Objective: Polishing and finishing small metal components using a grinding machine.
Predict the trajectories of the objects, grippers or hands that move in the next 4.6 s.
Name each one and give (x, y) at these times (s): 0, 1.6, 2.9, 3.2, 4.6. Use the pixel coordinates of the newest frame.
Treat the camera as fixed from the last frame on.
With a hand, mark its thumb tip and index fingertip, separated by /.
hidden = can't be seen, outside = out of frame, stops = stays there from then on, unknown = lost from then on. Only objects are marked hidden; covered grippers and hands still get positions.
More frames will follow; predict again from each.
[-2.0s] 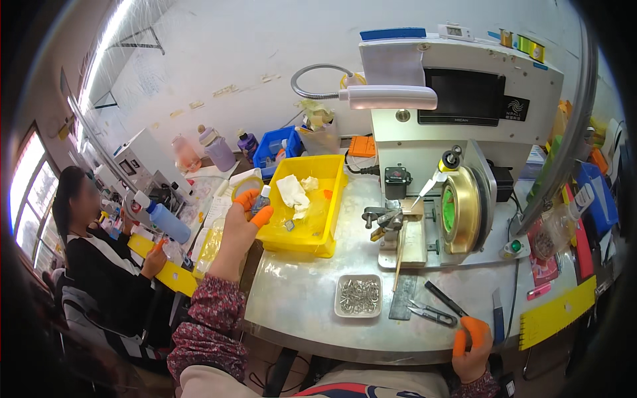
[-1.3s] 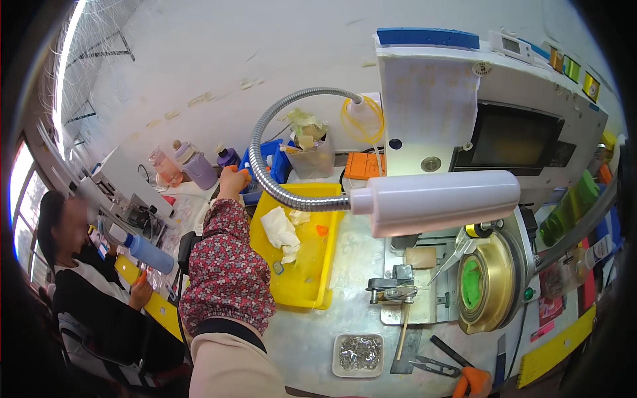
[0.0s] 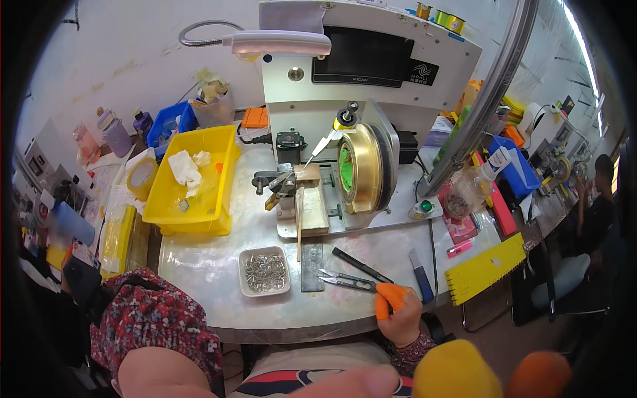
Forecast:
left hand: (375, 382)/(412, 381) (478, 358)/(505, 347) (503, 327)/(527, 300) (302, 331)/(321, 321) (252, 365)/(257, 350)
right hand: (382, 297)/(381, 288) (378, 296)/(376, 289) (393, 292)/(392, 284) (388, 297)/(386, 290) (354, 310)/(354, 295)

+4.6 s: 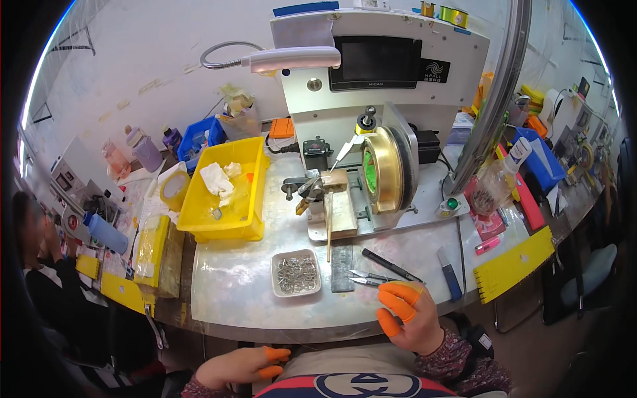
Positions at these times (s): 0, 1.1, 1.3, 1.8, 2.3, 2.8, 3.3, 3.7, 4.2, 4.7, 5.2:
thin metal pin on clear line: hidden hidden hidden hidden hidden hidden hidden hidden (569, 92) (564, 109) (571, 100)
left hand: (281, 366)/(287, 351) (231, 230)/(231, 210) (269, 255)/(267, 230) (310, 260)/(318, 246) (304, 249)/(306, 234) (307, 253)/(311, 239) (309, 253)/(312, 238) (310, 251)/(315, 239) (384, 235)/(399, 203) (555, 120)/(536, 93) (567, 106)/(558, 99)
right hand: (383, 310)/(383, 295) (434, 288)/(445, 275) (520, 276)/(529, 268) (544, 246)/(553, 236) (549, 111)/(552, 100) (553, 67)/(550, 58) (564, 70)/(561, 63) (571, 81)/(565, 74) (586, 84)/(577, 71) (587, 70)/(573, 57) (587, 62)/(569, 52)

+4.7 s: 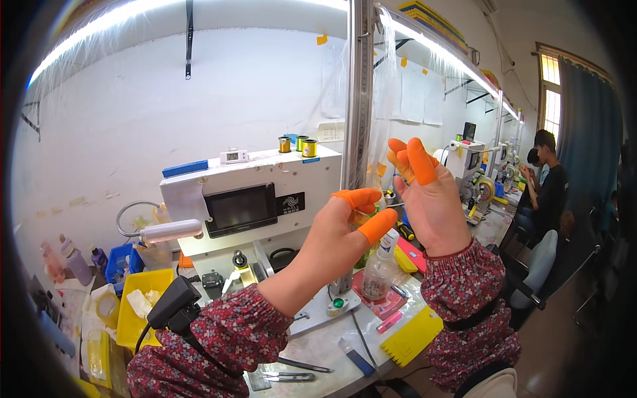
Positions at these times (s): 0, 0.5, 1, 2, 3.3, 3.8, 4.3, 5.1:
thin metal pin on clear line: (395, 205) (400, 195) (405, 194) hidden (232, 318) hidden hidden (195, 315)
left hand: (387, 219)/(373, 199) (394, 203)/(389, 198) (400, 204)/(391, 192) (366, 394)/(394, 379) (235, 323)/(238, 312) (266, 301)/(272, 291) (256, 324)/(259, 313) (191, 322)/(190, 313)
right hand: (419, 154)/(404, 149) (414, 149)/(398, 147) (418, 147)/(400, 143) (402, 322)/(395, 280) (333, 302)/(338, 298) (281, 296)/(275, 293) (288, 297)/(283, 294) (323, 284)/(320, 283)

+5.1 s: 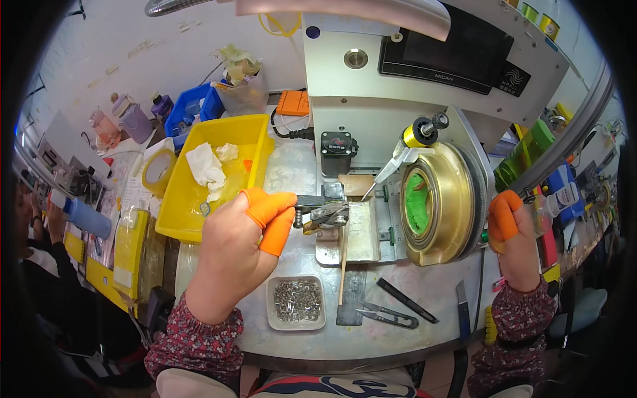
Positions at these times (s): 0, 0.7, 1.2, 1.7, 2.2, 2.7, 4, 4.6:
thin metal pin on clear line: (298, 207) (288, 209) hidden hidden hidden hidden (338, 204) (338, 204)
left hand: (286, 218)/(289, 202) (282, 217)/(284, 207) (284, 220)/(285, 212) (270, 215)/(272, 208) (270, 215)/(273, 207) (280, 217)/(282, 206) (331, 184)/(346, 163) (344, 189)/(352, 177)
right hand: (494, 211)/(490, 208) (484, 212)/(485, 210) (489, 212)/(493, 210) (536, 206)/(538, 201) (524, 208)/(528, 205) (510, 233)/(513, 226) (354, 198)/(348, 190) (363, 232)/(357, 212)

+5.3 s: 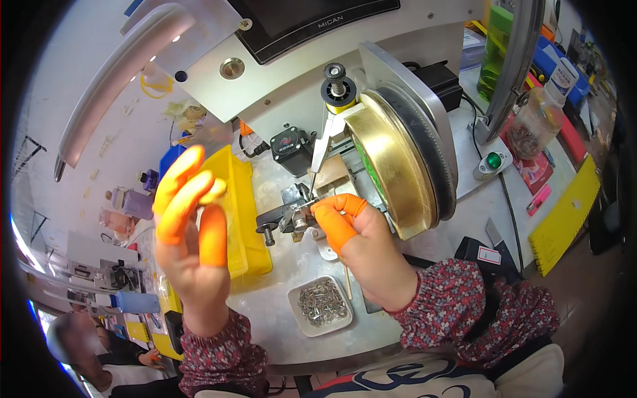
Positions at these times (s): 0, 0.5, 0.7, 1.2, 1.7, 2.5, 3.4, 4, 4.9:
left hand: (226, 207)/(217, 176) (301, 180)/(307, 161) (293, 219)/(287, 197) (382, 321)/(387, 309) (372, 325)/(371, 311) (242, 240)/(264, 222) (302, 225)/(295, 215) (339, 245)/(299, 204) (325, 235)/(310, 230)
right hand: (320, 212)/(311, 210) (316, 189)/(310, 172) (346, 248)/(331, 219) (353, 288)/(328, 263) (346, 258)/(330, 225) (318, 207)/(315, 204) (317, 207)/(317, 207) (314, 207)/(313, 205) (350, 241)/(338, 236)

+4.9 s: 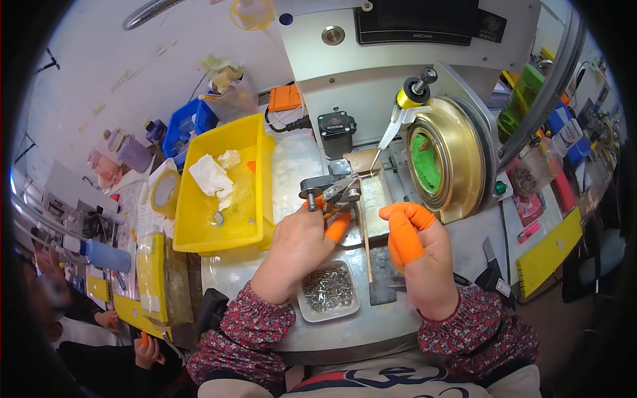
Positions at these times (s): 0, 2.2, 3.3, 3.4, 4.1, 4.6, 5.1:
left hand: (345, 220)/(327, 213) (381, 252)/(394, 237) (382, 257)/(402, 246) (382, 258)/(401, 246) (379, 267)/(395, 248) (380, 253)/(395, 240) (382, 263)/(400, 246)
right hand: (391, 220)/(379, 215) (526, 181)/(520, 171) (527, 196)/(523, 183) (526, 196)/(523, 183) (522, 198)/(518, 186) stops

